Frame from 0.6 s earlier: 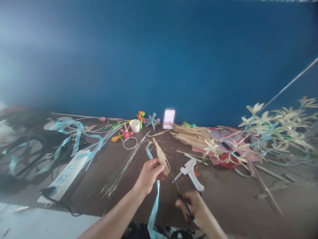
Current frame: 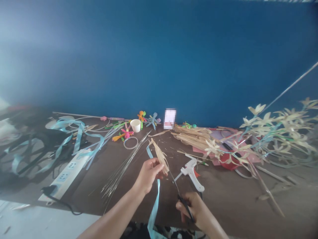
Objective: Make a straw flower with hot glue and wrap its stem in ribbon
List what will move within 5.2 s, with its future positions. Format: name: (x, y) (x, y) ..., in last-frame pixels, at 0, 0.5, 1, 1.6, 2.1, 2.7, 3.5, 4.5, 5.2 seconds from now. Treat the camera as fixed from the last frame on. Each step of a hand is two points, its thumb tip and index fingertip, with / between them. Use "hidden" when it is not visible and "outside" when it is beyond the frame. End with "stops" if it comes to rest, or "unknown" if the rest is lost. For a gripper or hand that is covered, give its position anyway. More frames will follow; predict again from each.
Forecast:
left hand: (165, 164)/(165, 166) (166, 165)/(167, 167) (165, 164)/(166, 167) (166, 167)/(167, 169) (166, 168)/(167, 169) (166, 168)/(167, 169) (167, 169)/(168, 170) (167, 170)/(168, 172) (167, 169)/(168, 173)

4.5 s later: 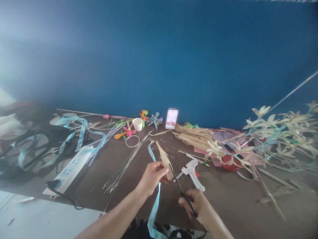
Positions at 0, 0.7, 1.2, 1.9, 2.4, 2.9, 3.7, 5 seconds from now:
black-handled scissors: (181, 190) (181, 191) (184, 194) (183, 192) (184, 192) (185, 194) (187, 194) (181, 192)
wide dried corn husk piece: (164, 159) (165, 160) (166, 161) (166, 160) (168, 160) (168, 161) (172, 161) (173, 171)
left hand: (169, 169)/(170, 171) (168, 168)/(170, 172) (167, 169)/(169, 175) (166, 168)/(168, 175) (166, 169)/(166, 176) (167, 170)/(165, 177) (167, 171)/(164, 175) (162, 163)/(163, 167)
right hand: (176, 198)/(185, 208) (175, 199)/(185, 209) (180, 201)/(193, 213) (179, 198)/(188, 210) (181, 201)/(193, 212) (181, 202)/(193, 213) (183, 203)/(196, 213) (178, 200)/(192, 210)

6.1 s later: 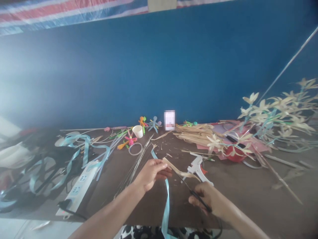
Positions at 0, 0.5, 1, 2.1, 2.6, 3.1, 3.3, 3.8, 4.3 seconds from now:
left hand: (167, 165)/(170, 168) (168, 165)/(170, 170) (169, 166)/(170, 172) (172, 169)/(172, 175) (173, 170)/(173, 176) (174, 173)/(174, 178) (173, 173)/(173, 178) (171, 171)/(172, 175) (172, 168)/(173, 171)

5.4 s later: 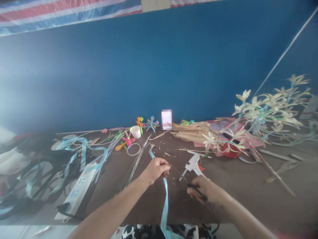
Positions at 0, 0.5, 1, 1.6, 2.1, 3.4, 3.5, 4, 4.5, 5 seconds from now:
black-handled scissors: (188, 183) (187, 174) (187, 174) (187, 173) (187, 172) (187, 176) stops
small cut husk petal: (169, 165) (169, 160) (169, 161) (169, 161) (169, 156) stops
left hand: (169, 168)/(170, 170) (169, 162)/(170, 165) (170, 163)/(170, 164) (170, 162)/(170, 164) (171, 157)/(170, 159) (170, 158)/(171, 161) stops
right hand: (187, 190)/(193, 198) (186, 180)/(193, 188) (186, 181)/(192, 187) (186, 179)/(193, 186) (183, 175)/(188, 183) (184, 181)/(191, 188) (184, 180)/(191, 188) stops

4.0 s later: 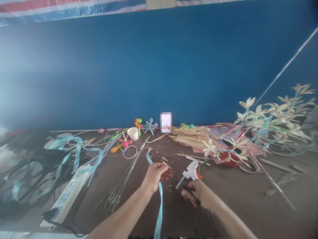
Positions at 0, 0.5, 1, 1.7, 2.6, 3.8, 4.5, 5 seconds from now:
small cut husk petal: (165, 164) (165, 164) (165, 164) (165, 165) (167, 166) (171, 172) stops
left hand: (169, 166)/(169, 169) (168, 167)/(168, 169) (168, 167)/(169, 170) (168, 167)/(169, 171) (170, 168)/(171, 172) (172, 172)/(174, 177) (172, 174)/(175, 178) (173, 174)/(175, 179)
right hand: (181, 192)/(188, 200) (181, 191)/(187, 200) (181, 191)/(187, 201) (182, 191)/(187, 201) (182, 191)/(188, 201) (183, 194)/(196, 197) (183, 195)/(194, 202) (184, 196)/(198, 201)

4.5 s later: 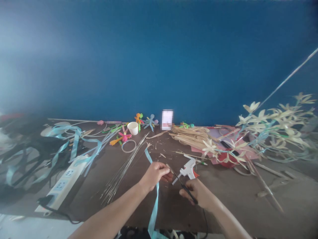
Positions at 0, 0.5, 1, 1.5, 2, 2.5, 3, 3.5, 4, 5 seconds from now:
black-handled scissors: (183, 185) (184, 185) (184, 186) (185, 186) (182, 187) (205, 188) (216, 187) (221, 182) (218, 176) (223, 182)
small cut husk petal: (170, 169) (170, 170) (170, 170) (172, 172) (176, 173) (161, 163) (164, 155) stops
left hand: (171, 170)/(173, 174) (172, 170)/(173, 175) (171, 172)/(172, 176) (172, 172)/(174, 176) (176, 174)/(176, 179) (163, 164)/(162, 166) (164, 158)/(165, 154) (163, 152)/(162, 156) (162, 149)/(163, 150) (159, 136)/(158, 136)
right hand: (179, 191)/(190, 198) (180, 192)/(194, 197) (181, 193)/(189, 201) (182, 191)/(190, 201) (187, 198)/(177, 204) (205, 199)/(206, 197) (220, 196)/(223, 198) (225, 188)/(225, 188) (218, 177)/(215, 177) (198, 156)/(201, 155)

